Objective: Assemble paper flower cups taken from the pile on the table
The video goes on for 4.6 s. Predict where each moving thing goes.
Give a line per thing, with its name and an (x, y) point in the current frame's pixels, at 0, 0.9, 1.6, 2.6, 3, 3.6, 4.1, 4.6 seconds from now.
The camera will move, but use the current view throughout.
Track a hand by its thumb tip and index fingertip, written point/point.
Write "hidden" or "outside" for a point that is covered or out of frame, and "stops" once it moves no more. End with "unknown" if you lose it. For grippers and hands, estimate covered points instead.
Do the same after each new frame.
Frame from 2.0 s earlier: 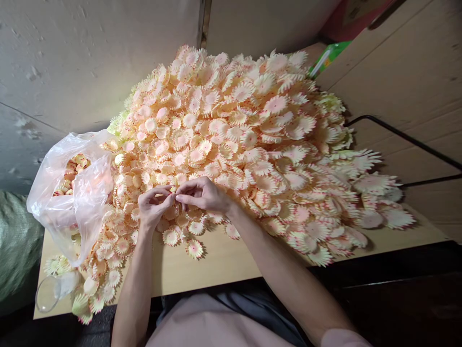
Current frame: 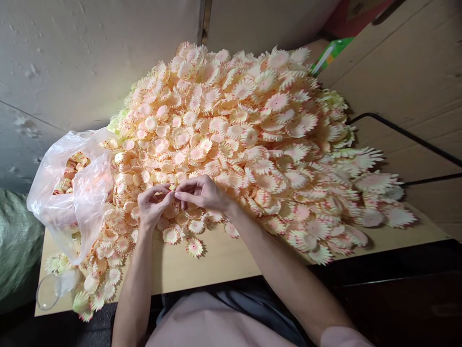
right hand: (174, 199)/(174, 199) (174, 196)/(174, 198) (173, 195)/(175, 197) (175, 197)/(177, 190) stops

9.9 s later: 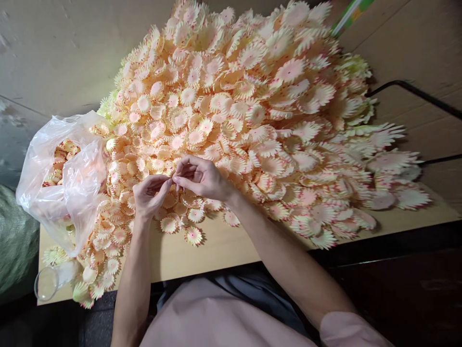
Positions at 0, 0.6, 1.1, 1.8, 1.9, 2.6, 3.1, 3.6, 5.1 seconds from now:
right hand: (175, 182)/(179, 176) (174, 182)/(179, 175) (174, 182)/(179, 176) (175, 183)/(179, 176) (175, 183)/(179, 176) (174, 183)/(179, 176) (175, 183)/(179, 175) (175, 182)/(179, 174) (172, 185)/(173, 183)

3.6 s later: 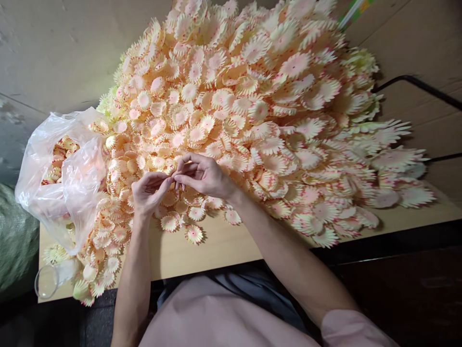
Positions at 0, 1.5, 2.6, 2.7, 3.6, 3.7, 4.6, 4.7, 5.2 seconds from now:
cream paper flower cup with pink tips: (173, 175) (173, 175) (174, 174) (175, 174) (175, 174) (175, 175) (185, 189) (188, 192) (181, 182)
left hand: (172, 182)/(168, 179) (170, 181)/(167, 175) (173, 182)/(170, 178) (173, 182)/(170, 177) (174, 182)/(170, 178) (178, 185)/(171, 178) (168, 186)/(159, 188) (170, 189)/(161, 189) (169, 186)/(170, 185)
right hand: (175, 180)/(179, 172) (173, 183)/(174, 181) (175, 182)/(173, 182) (175, 182)/(173, 182) (176, 182)/(174, 183) (175, 182)/(174, 182) (200, 187)/(200, 190) (205, 187)/(205, 192) (192, 175)/(194, 178)

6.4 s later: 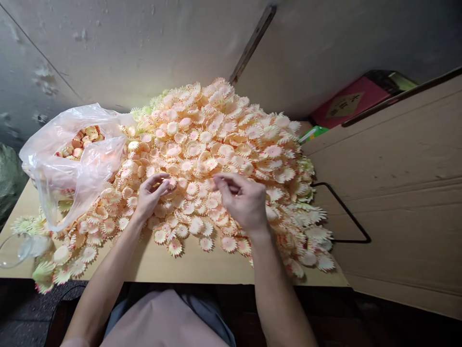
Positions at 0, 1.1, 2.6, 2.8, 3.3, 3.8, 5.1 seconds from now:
small stack of cream paper flower cups: (170, 183) hidden (156, 194) (157, 195) stops
cream paper flower cup with pink tips: hidden (187, 213) (175, 196) stops
left hand: (169, 184)/(168, 178) (176, 201)/(177, 200) (174, 194)/(172, 198) (175, 194)/(173, 199) (178, 200)/(176, 203) stops
right hand: (214, 182)/(210, 179) (192, 215)/(200, 214) (176, 199)/(179, 196) (175, 200)/(179, 196) (176, 201)/(181, 198) (176, 199)/(181, 198) (176, 204)/(179, 198)

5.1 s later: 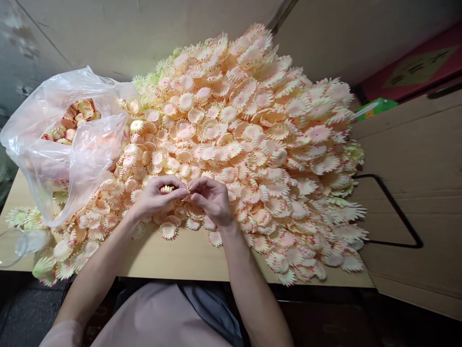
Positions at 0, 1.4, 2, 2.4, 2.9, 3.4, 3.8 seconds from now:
left hand: (189, 193)/(186, 194) (189, 196)/(187, 182) (187, 196)/(186, 181) (189, 200)/(189, 185) (189, 200)/(189, 181) (187, 192)/(181, 194) (177, 189)/(175, 196)
right hand: (189, 199)/(191, 191) (189, 186)/(195, 184) (193, 189)/(187, 194) (190, 192)/(187, 196) stops

